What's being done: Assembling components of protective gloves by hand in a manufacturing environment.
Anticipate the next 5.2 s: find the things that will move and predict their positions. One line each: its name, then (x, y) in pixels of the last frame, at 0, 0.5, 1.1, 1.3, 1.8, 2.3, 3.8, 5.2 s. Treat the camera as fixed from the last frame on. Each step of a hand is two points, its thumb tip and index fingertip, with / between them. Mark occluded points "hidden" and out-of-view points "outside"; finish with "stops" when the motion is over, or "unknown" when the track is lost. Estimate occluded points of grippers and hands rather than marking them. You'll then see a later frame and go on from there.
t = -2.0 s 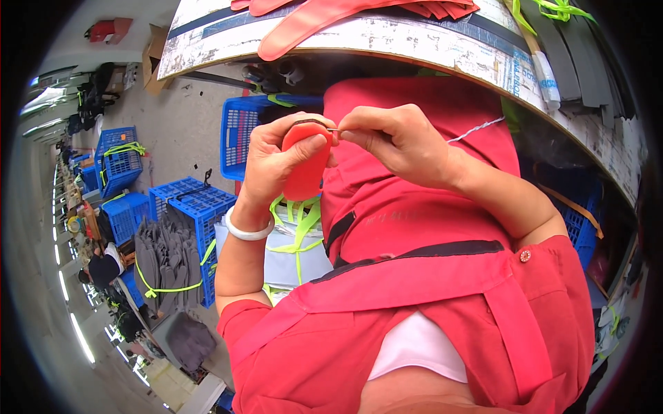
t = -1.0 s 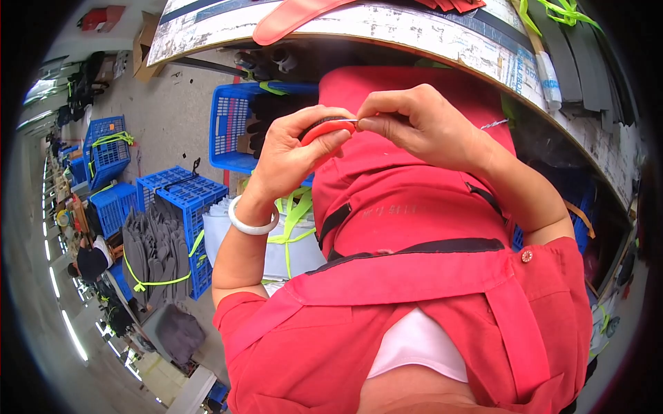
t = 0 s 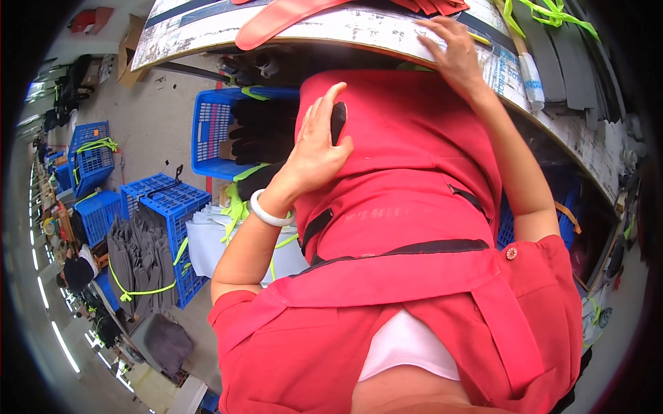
black and red padded fabric strip: (334, 129) (314, 187) (307, 193) (308, 189) (311, 189) (259, 89) (239, 114) (286, 134)
left hand: (348, 139)/(342, 90) (354, 137)/(350, 132) (343, 136)/(339, 128) (344, 131)/(349, 126) (351, 129)/(353, 121) (277, 118)/(283, 122) (271, 105)/(287, 94) (205, 139)/(214, 133)
right hand: (420, 37)/(414, 30) (355, 79)/(358, 98) (349, 83)/(352, 101) (343, 107)/(348, 118) (343, 111)/(353, 115) outside/(350, 4) (317, 110)/(309, 102) (359, 129)/(350, 114)

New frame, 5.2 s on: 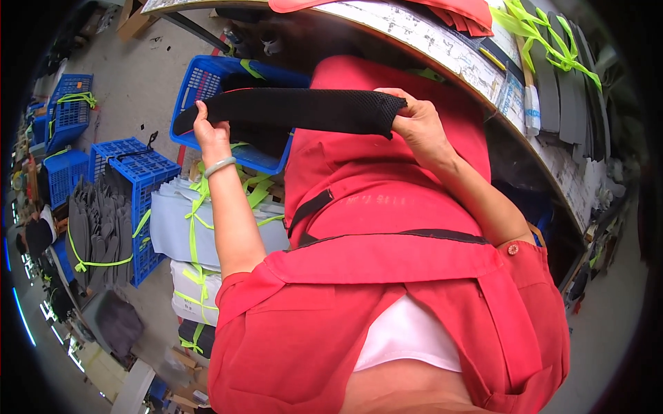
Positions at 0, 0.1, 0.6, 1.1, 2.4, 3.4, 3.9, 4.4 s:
black and red padded fabric strip: (290, 108) (288, 111) (284, 95) (284, 106) outside (411, 117) (459, 115) (308, 6)
left hand: (196, 101)/(207, 96) (194, 103)/(204, 99) (312, 84)/(331, 83) (227, 88)/(245, 80) outside (314, 70)/(309, 60) (317, 86)/(321, 83) (313, 87)/(315, 81)
right hand: (377, 114)/(370, 99) (377, 117)/(370, 106) (369, 106)/(364, 99) (358, 119)/(352, 111) outside (339, 68)/(345, 71) (339, 75)/(352, 76) (333, 71)/(340, 75)

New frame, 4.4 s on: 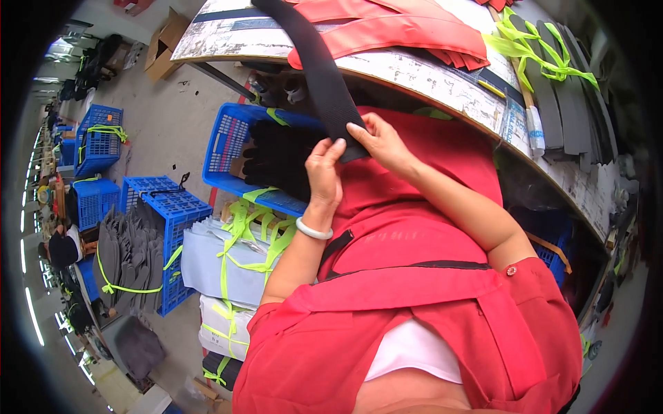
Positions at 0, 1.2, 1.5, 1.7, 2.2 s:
black and red padded fabric strip: (321, 75) (256, 156) (241, 175) stops
left hand: (335, 138)/(336, 132) (321, 161)/(327, 162) (311, 187)/(316, 188) (281, 162)/(287, 154) (336, 266)/(338, 255)
right hand: (351, 123)/(358, 125) (329, 143)/(334, 140) (336, 148)/(331, 143) (296, 166)/(280, 152) (345, 150)/(343, 149)

